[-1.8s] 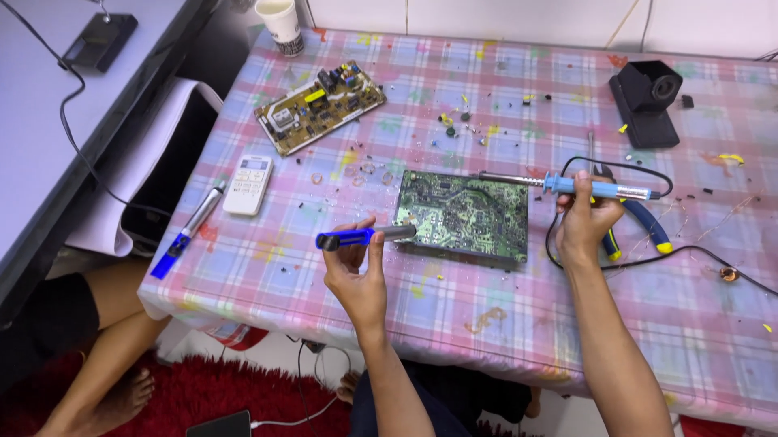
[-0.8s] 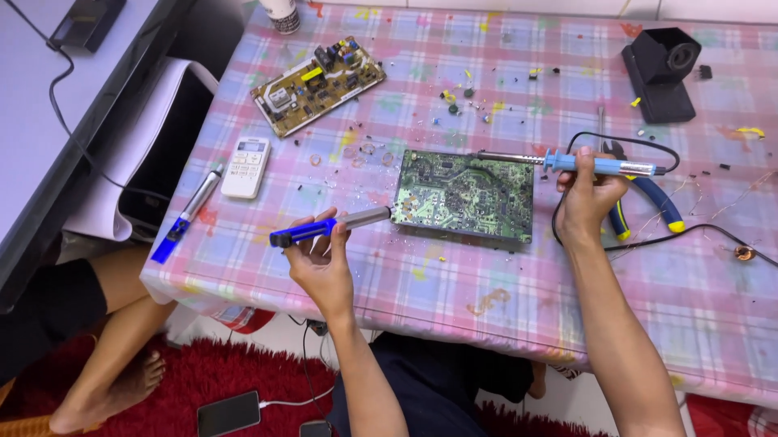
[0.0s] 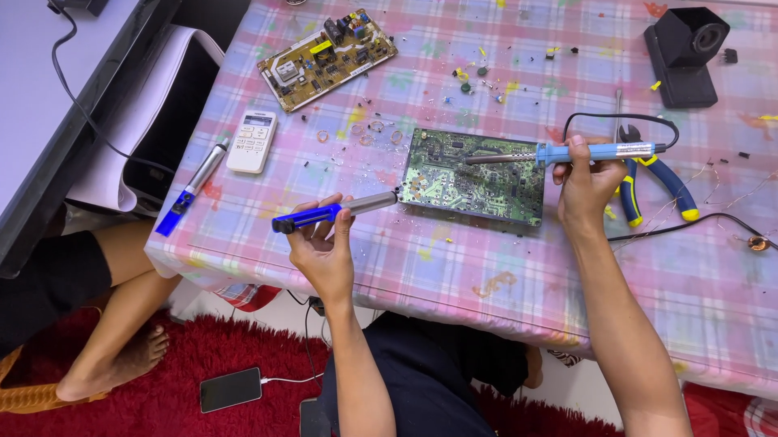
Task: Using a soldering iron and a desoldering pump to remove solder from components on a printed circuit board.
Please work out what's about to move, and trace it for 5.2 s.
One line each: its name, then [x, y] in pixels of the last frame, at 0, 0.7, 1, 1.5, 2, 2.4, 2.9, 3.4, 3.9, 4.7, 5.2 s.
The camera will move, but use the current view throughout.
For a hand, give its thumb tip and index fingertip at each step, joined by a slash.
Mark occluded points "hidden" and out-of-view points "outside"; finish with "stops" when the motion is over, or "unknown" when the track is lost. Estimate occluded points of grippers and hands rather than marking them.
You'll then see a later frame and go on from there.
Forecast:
light blue soldering iron: [566, 153] [571, 150] [575, 150] [554, 159] [552, 159] [549, 159] [482, 98] [460, 98] [515, 113] [573, 145] [580, 145]
blue and silver desoldering pump: [337, 210] [359, 206] [347, 213] [386, 216] [357, 220] [353, 220] [341, 213] [328, 209] [352, 215] [341, 195] [397, 175]
left hand: [346, 209]/[317, 207] [368, 206]/[339, 202] [356, 212]/[324, 208] [402, 217]/[377, 205] [370, 220]/[342, 210] [367, 218]/[338, 210] [350, 211]/[321, 206] [319, 203]/[295, 194] [281, 232]/[339, 226] [338, 188]/[318, 188] [408, 169]/[395, 164]
right hand: [576, 132]/[571, 145] [582, 130]/[575, 143] [587, 133]/[580, 145] [557, 138]/[554, 149] [559, 139]/[554, 152] [554, 138]/[551, 153] [467, 105]/[471, 106] [443, 106]/[454, 115] [494, 109]/[508, 112] [573, 127]/[572, 134] [581, 124]/[582, 133]

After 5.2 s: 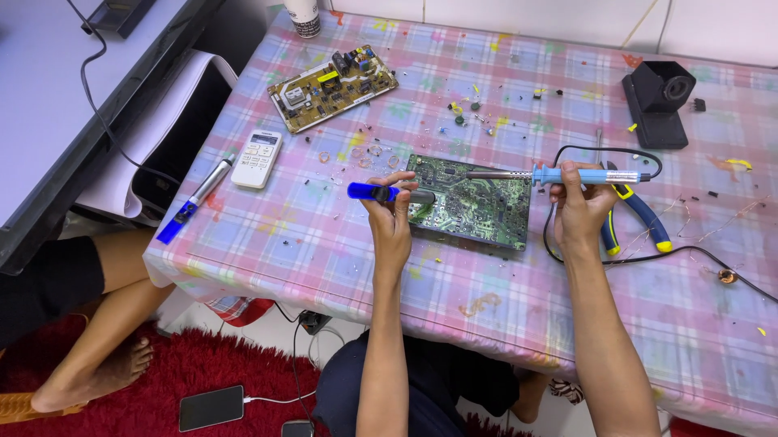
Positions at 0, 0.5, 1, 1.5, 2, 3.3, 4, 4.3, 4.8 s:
light blue soldering iron: [562, 176] [564, 176] [566, 177] [541, 184] stops
blue and silver desoldering pump: [393, 194] [400, 197] [408, 196] [353, 212] [353, 212] [360, 214] [350, 218] [356, 215] [360, 209]
left hand: [403, 189]/[391, 184] [414, 190]/[400, 184] [422, 194]/[412, 184] [359, 206]/[345, 201] [357, 207]/[344, 201] [368, 208]/[356, 202] [356, 210]/[343, 205] [363, 207]/[348, 202] [368, 202]/[354, 197]
right hand: [563, 157]/[564, 166] [566, 158]/[568, 166] [572, 161]/[573, 169] [542, 169]/[544, 176] [542, 167]/[543, 174] [544, 166]/[544, 175] [543, 167]/[544, 177] [544, 166]/[546, 178] [546, 174]/[547, 186]

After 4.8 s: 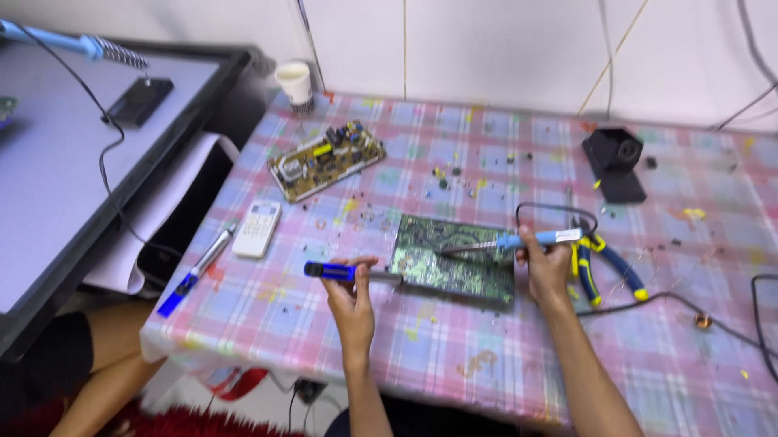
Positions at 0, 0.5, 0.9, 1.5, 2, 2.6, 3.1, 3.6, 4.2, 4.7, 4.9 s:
light blue soldering iron: [520, 240] [519, 239] [523, 237] [529, 240] [530, 236] [533, 235] [534, 235] [518, 239] [501, 233] [435, 191] [431, 193]
blue and silver desoldering pump: [355, 273] [351, 275] [343, 286] [312, 288] [338, 280] [338, 286] [310, 295] [340, 283] [337, 284] [326, 287] [331, 287]
left hand: [362, 267]/[350, 262] [359, 268]/[345, 264] [352, 279]/[334, 278] [317, 280]/[302, 280] [346, 272]/[332, 270] [346, 276]/[330, 276] [320, 283]/[300, 291] [349, 276]/[336, 277] [346, 276]/[333, 279] [335, 278]/[319, 278] [340, 278]/[323, 278]
right hand: [522, 230]/[525, 241] [519, 227]/[523, 235] [525, 224]/[529, 233] [530, 225]/[532, 234] [530, 222]/[533, 231] [533, 220]/[533, 228] [536, 219]/[535, 228] [516, 224]/[520, 232] [498, 222]/[501, 230] [426, 205]/[426, 200] [421, 207]/[423, 201]

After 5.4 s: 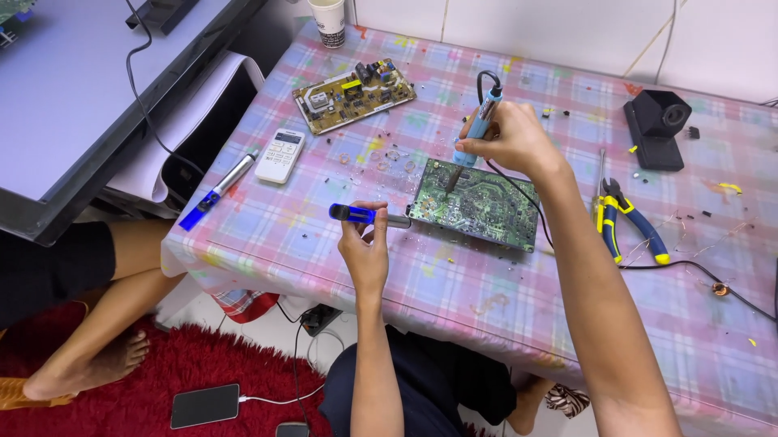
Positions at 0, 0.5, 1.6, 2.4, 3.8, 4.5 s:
light blue soldering iron: [475, 134] [476, 119] [482, 141] [479, 124] [514, 150] [597, 174]
blue and silver desoldering pump: [372, 217] [366, 213] [366, 234] [356, 237] [375, 206] [413, 193]
left hand: [385, 209]/[372, 207] [378, 205]/[365, 203] [327, 239]/[368, 241] [340, 236]/[333, 222] [384, 203]/[362, 197] [420, 190]/[405, 185]
right hand: [462, 149]/[462, 139] [466, 133]/[468, 128] [467, 149]/[474, 147] [466, 138]/[468, 126] [507, 144]/[516, 143] [605, 166]/[606, 171]

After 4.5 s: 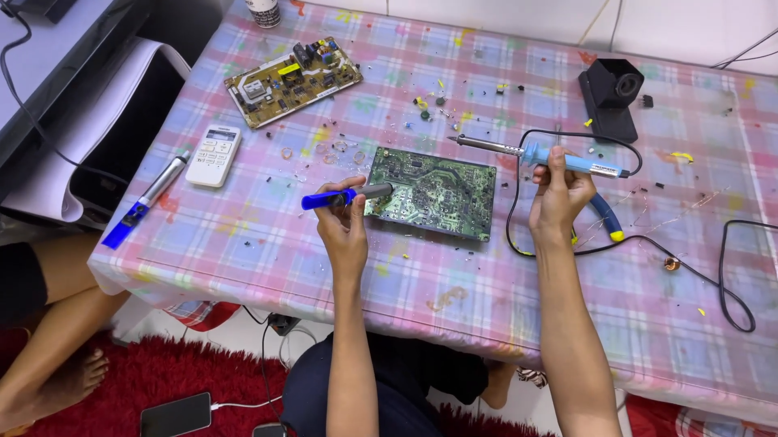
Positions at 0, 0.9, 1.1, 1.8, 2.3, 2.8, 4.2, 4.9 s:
light blue soldering iron: [548, 157] [548, 161] [537, 164] [490, 177] [490, 178] [489, 179] [536, 167] [553, 181]
blue and silver desoldering pump: [350, 195] [368, 148] [335, 183] [306, 213] stops
left hand: [358, 192]/[341, 187] [386, 149]/[373, 141] [343, 176]/[327, 172] [313, 206]/[293, 203] stops
right hand: [556, 148]/[557, 152] [551, 151]/[552, 153] [539, 153]/[539, 155] [488, 168]/[492, 168] [488, 169]/[491, 169] [488, 169]/[490, 170] [536, 158]/[543, 158] [557, 171]/[557, 171]

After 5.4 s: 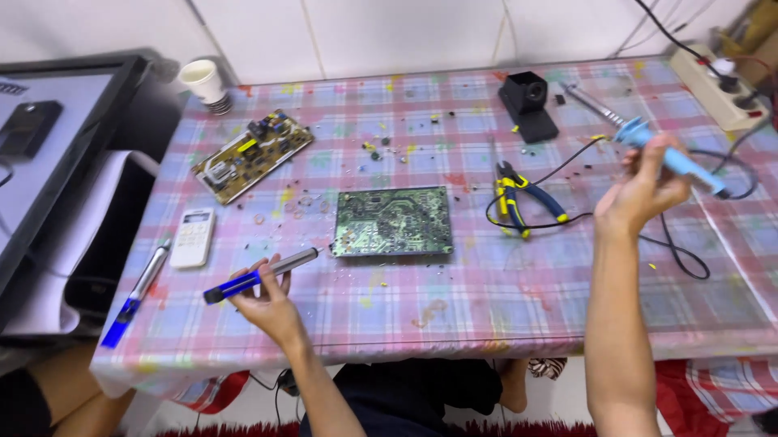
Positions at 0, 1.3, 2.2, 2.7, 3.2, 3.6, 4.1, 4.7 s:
light blue soldering iron: [650, 143] [465, 189] [422, 215] [412, 240] [406, 249] [426, 218] [448, 210] [427, 206]
blue and silver desoldering pump: [263, 274] [280, 265] stops
left hand: [262, 268]/[247, 271] [285, 257]/[266, 259] stops
right hand: [659, 136]/[659, 144] [463, 179]/[465, 181] [419, 209]/[420, 207] [404, 242]/[407, 239] [397, 252]/[400, 251] [425, 211]/[425, 211] [446, 197]/[447, 200] [419, 198]/[423, 199]

